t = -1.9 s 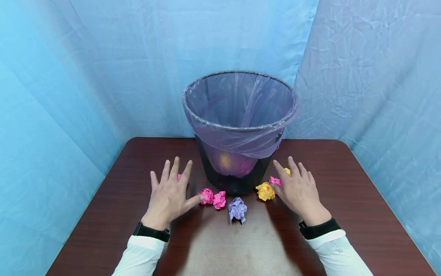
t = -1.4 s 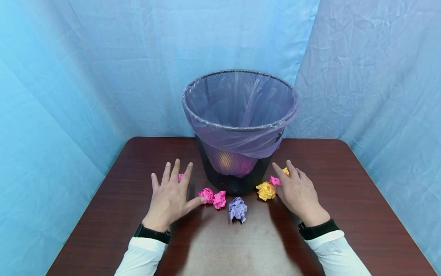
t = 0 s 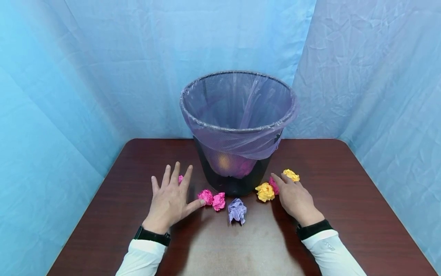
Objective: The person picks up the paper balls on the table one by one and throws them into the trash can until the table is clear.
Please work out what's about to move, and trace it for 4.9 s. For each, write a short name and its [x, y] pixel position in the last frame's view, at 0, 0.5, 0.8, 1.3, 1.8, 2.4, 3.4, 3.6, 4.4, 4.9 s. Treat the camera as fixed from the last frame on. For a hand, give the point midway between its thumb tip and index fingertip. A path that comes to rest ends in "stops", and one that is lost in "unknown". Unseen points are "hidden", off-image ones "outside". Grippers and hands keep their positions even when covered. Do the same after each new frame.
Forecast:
pink crumpled paper ball: [274, 185] [274, 186] [275, 187] [277, 188] [278, 183] [281, 173] [287, 152] [289, 147] [298, 128] [307, 112]
right hand: [277, 182] [276, 185] [276, 186] [278, 188] [280, 184] [284, 174] [290, 152] [292, 147] [300, 127] [308, 112]

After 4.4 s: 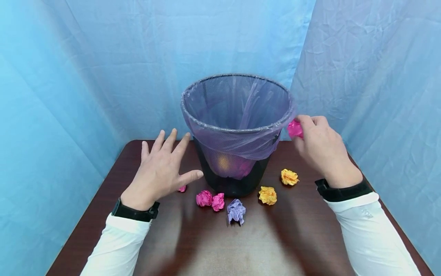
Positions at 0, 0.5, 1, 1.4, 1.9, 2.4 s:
pink crumpled paper ball: [296, 129] [304, 114] [308, 102] [301, 95] [288, 96] [285, 97]
right hand: [297, 129] [305, 114] [309, 101] [303, 96] [288, 97] [284, 99]

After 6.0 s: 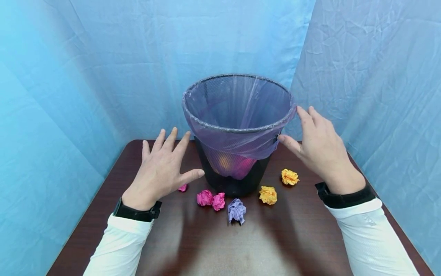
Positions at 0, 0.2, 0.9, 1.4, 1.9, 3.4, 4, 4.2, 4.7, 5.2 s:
right hand: [290, 122] [289, 126] [285, 138] [282, 146] [279, 153] [273, 169] unknown

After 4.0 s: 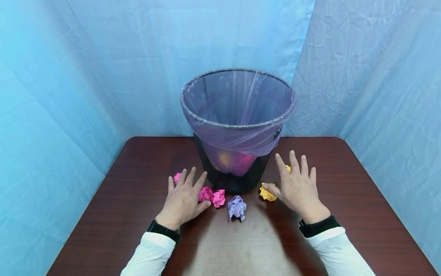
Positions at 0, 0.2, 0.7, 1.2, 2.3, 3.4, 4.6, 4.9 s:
pink crumpled paper ball: [206, 194] [206, 194] [206, 194] [206, 194] [206, 195] [192, 182] [170, 147] [167, 139]
left hand: [210, 187] [210, 189] [210, 193] [209, 193] [205, 195] [194, 183] [173, 149] [172, 142]

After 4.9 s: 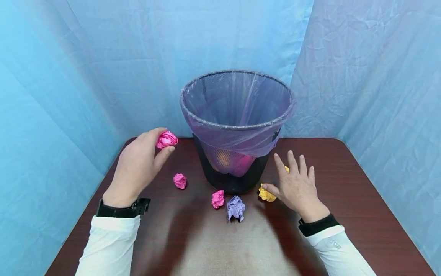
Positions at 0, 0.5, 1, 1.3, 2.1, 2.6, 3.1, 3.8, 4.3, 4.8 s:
pink crumpled paper ball: [167, 140] [162, 126] [160, 110] [168, 102] [195, 98] [198, 101] [199, 102] hidden hidden hidden
left hand: [172, 143] [167, 128] [166, 110] [174, 101] [200, 99] [203, 101] [203, 100] [202, 101] [199, 101] [198, 109]

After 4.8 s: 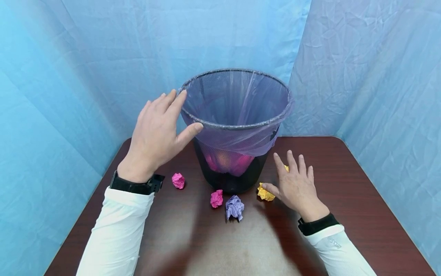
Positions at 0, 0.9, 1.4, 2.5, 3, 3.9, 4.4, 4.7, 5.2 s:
left hand: [195, 108] [188, 130] [189, 144] [193, 169] [197, 178] [200, 187] [202, 191] unknown

